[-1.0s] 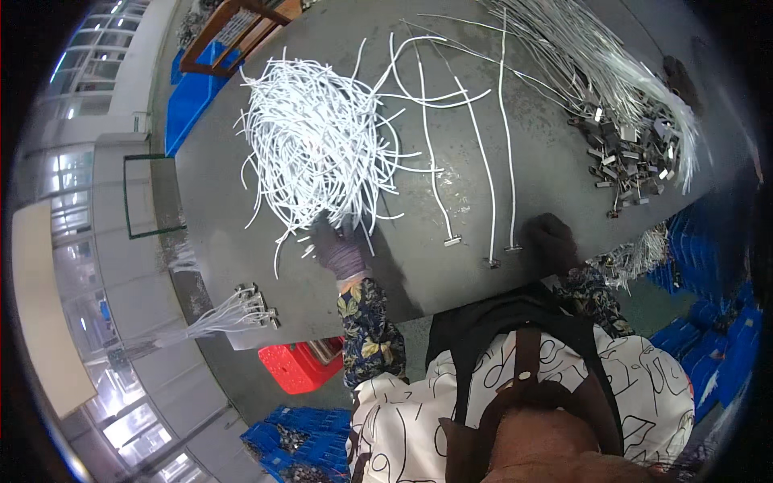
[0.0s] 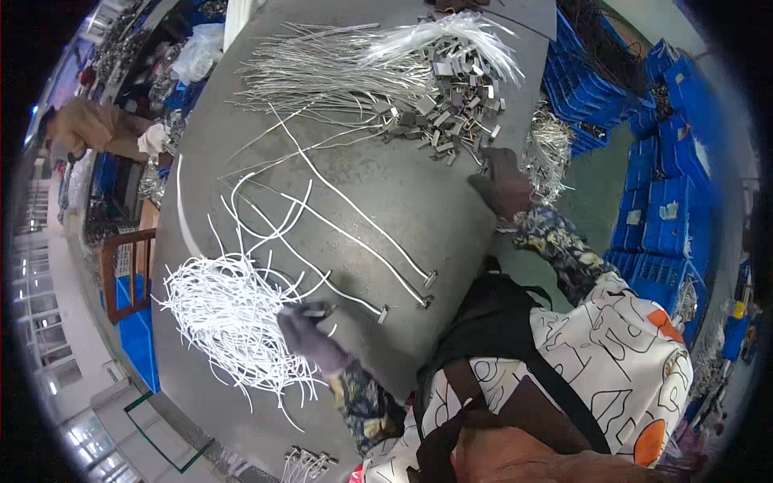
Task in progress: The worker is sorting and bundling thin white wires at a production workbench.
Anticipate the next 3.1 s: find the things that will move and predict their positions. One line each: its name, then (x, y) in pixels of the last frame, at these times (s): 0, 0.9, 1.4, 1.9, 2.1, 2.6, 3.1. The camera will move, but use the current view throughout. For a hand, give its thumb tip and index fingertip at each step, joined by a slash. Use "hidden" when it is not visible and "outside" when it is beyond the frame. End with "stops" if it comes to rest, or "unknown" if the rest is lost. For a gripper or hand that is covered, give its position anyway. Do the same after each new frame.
white sleeve tube: (193, 248) (440, 173) (316, 193) (463, 200) (423, 232) (355, 242) (360, 230)
thin wire with metal end piece: (437, 120) (540, 272) (501, 256) (511, 246) (457, 245) (354, 241) (351, 222)
left hand: (296, 314)/(307, 306) (500, 219)/(497, 214) (385, 206)/(386, 199) (531, 274)/(530, 264) (473, 249)/(472, 245) (325, 281)/(304, 280) (254, 414)/(225, 410)
right hand: (473, 176)/(481, 156) (575, 304)/(576, 302) (581, 293)/(583, 296) (573, 311)/(573, 305) (562, 298)/(561, 293) (434, 279)/(423, 256) (433, 135)/(416, 114)

